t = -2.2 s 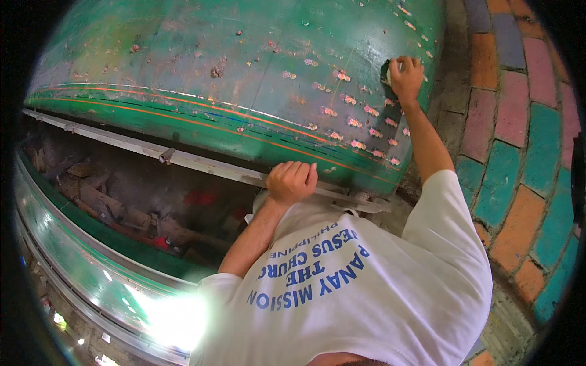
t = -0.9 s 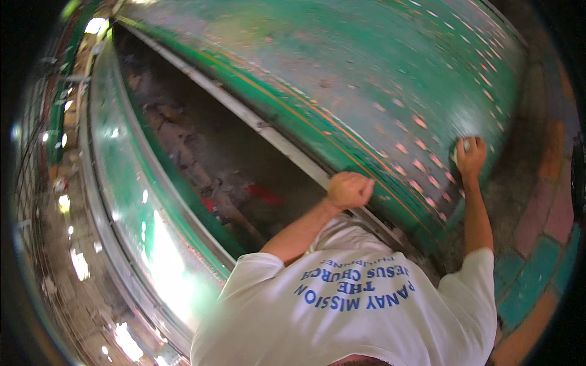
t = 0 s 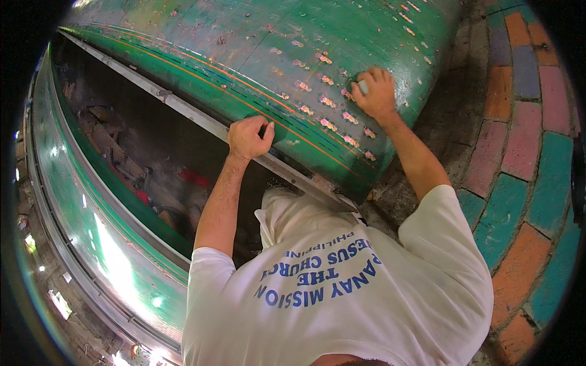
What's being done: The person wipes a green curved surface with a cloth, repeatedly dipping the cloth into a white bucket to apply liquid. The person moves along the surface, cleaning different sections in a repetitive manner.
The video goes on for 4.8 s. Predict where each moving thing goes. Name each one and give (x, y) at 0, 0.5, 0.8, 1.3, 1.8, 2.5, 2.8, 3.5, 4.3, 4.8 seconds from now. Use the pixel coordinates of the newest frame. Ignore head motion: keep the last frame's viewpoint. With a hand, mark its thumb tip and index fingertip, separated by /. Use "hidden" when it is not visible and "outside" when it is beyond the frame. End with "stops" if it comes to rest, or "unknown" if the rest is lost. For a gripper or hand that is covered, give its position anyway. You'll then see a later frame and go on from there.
small round white scraper: (364, 88) (350, 82) (336, 47) (316, 36) (308, 18) (267, 39) (311, 93) (323, 66) (304, 68) (319, 70)
left hand: (270, 124)/(263, 128) (272, 126)/(267, 130) (275, 129)/(267, 137) (279, 137)/(270, 145) (283, 139)/(271, 147) (281, 137)/(269, 146) (280, 135)/(268, 145) (279, 131)/(270, 138) (258, 112)/(250, 120) (260, 112)/(252, 122)
right hand: (355, 84)/(360, 78) (340, 79)/(346, 72) (326, 46)/(333, 41) (307, 36)/(314, 30) (299, 19)/(306, 14) (258, 43)/(263, 36) (300, 97)/(303, 88) (312, 64)/(319, 60) (293, 63)/(300, 60) (310, 69)/(316, 65)

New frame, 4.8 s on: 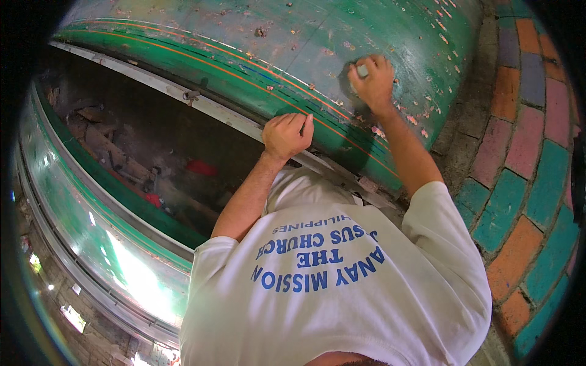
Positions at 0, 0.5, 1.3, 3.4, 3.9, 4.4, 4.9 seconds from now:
small round white scraper: (363, 71) (385, 43) (403, 73) (379, 81) (383, 88) (361, 83) (387, 98)
right hand: (353, 70)/(360, 66) (377, 32)/(382, 30) (400, 64)/(405, 64) (369, 77)/(378, 73) (375, 83)/(382, 80) (352, 79)/(361, 76) (381, 96)/(387, 93)

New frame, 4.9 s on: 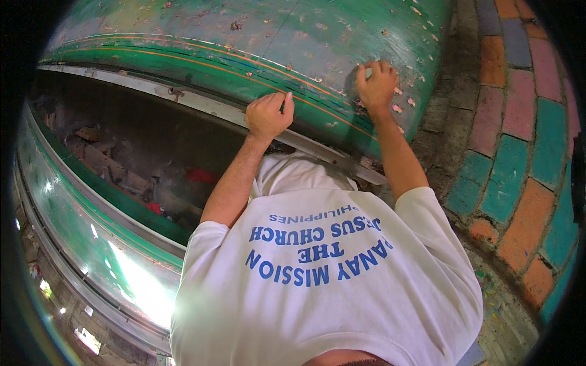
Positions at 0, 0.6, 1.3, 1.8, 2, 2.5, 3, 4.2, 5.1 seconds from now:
small round white scraper: (368, 74) (375, 75) (367, 82) (362, 80) (367, 69) (359, 76) (385, 77) (371, 82) (373, 93)
left hand: (290, 94)/(284, 103) (290, 93)/(283, 100) (291, 93)/(283, 101) (291, 93)/(285, 100) (293, 94)/(285, 101) (289, 92)/(283, 100) (289, 91)/(282, 98) (342, 111)/(333, 118) (344, 109)/(335, 120)
right hand: (361, 72)/(367, 68) (361, 71)/(367, 68) (358, 75)/(364, 72) (357, 73)/(363, 70) (357, 70)/(365, 67) (353, 70)/(359, 64) (377, 78)/(383, 71) (363, 88)/(367, 80) (363, 85)/(368, 77)

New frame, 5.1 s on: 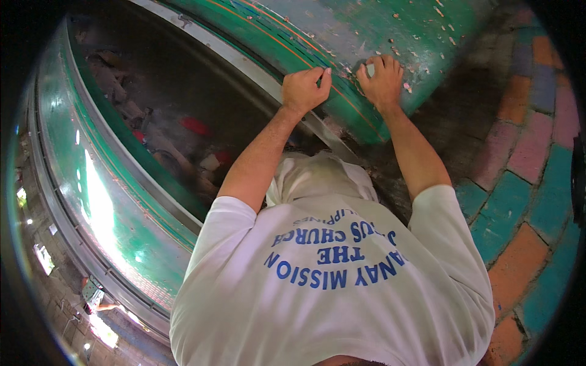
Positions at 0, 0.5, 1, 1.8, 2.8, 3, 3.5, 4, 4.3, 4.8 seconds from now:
small round white scraper: (371, 71) (392, 78) (394, 90) (365, 55) (359, 38) (364, 41) (379, 61) (387, 58) (394, 59) (408, 58)
left hand: (330, 70)/(319, 80) (331, 76)/(321, 86) (331, 79)/(320, 87) (318, 74)/(310, 84) (322, 70)/(315, 75) (324, 67)/(314, 81) (330, 69)/(322, 82) stops
right hand: (361, 60)/(369, 55) (381, 78)/(389, 72) (386, 82)/(396, 80) (357, 51)/(362, 46) (351, 29)/(356, 25) (360, 35)/(364, 32) (378, 44)/(383, 41) (390, 43)/(396, 42) (398, 39)/(403, 38) (410, 47)/(414, 46)

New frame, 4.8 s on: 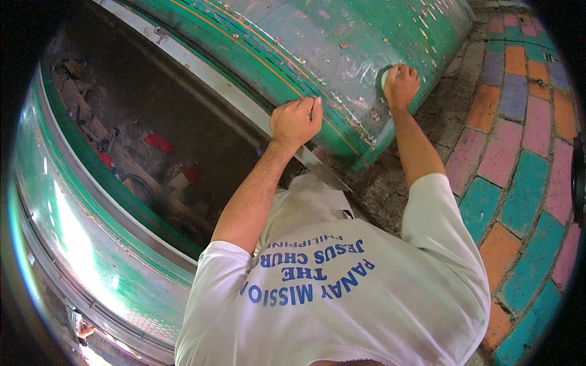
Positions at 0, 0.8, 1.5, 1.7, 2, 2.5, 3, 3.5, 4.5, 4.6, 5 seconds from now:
small round white scraper: (389, 80) (395, 92) (359, 101) (346, 65) (337, 95) (356, 40) (344, 94) (361, 97) (389, 90) (388, 91) (381, 87)
left hand: (319, 99)/(309, 111) (319, 96)/(309, 106) (318, 103)/(302, 113) (338, 135)/(325, 146) (335, 135)/(324, 146) (335, 138)/(322, 148) (333, 131)/(320, 143) (342, 130)/(329, 138) (350, 127)/(344, 135) (360, 131)/(355, 139) (372, 141)/(366, 145)
right hand: (393, 69)/(396, 67) (399, 82)/(403, 81) (357, 88)/(359, 84) (343, 54)/(345, 51) (331, 93)/(332, 87) (353, 32)/(355, 30) (340, 102)/(339, 82) (355, 107)/(362, 79) (388, 101)/(385, 76) (386, 102)/(384, 77) (380, 97)/(376, 73)

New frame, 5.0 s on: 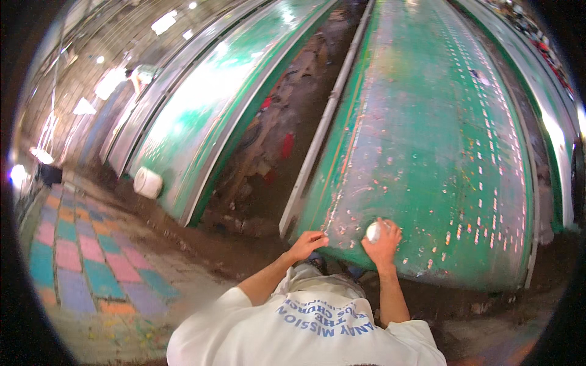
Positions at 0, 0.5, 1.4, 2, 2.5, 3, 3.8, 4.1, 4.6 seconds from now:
small round white scraper: (375, 232) (374, 230) (332, 194) (341, 220) (374, 246) (428, 306) (479, 259) (482, 251) (482, 251)
white plastic bucket: (147, 182) (147, 182) (147, 182) (152, 185) (187, 159) (354, 205) (471, 209) (494, 212) (521, 245)
left hand: (327, 239)/(324, 244) (325, 236)/(323, 237) (160, 199)/(154, 198) (161, 194)/(161, 195) (195, 179)/(191, 180) (347, 214)/(339, 206) (466, 219)/(460, 218) (489, 228)/(484, 227) (518, 256)/(515, 258)
right hand: (368, 238)/(381, 220) (371, 235)/(383, 213) (334, 199)/(346, 179) (346, 225)/(358, 209) (370, 247)/(389, 240) (420, 299)/(439, 300) (462, 266)/(477, 253) (488, 248)/(493, 239) (506, 251)/(508, 236)

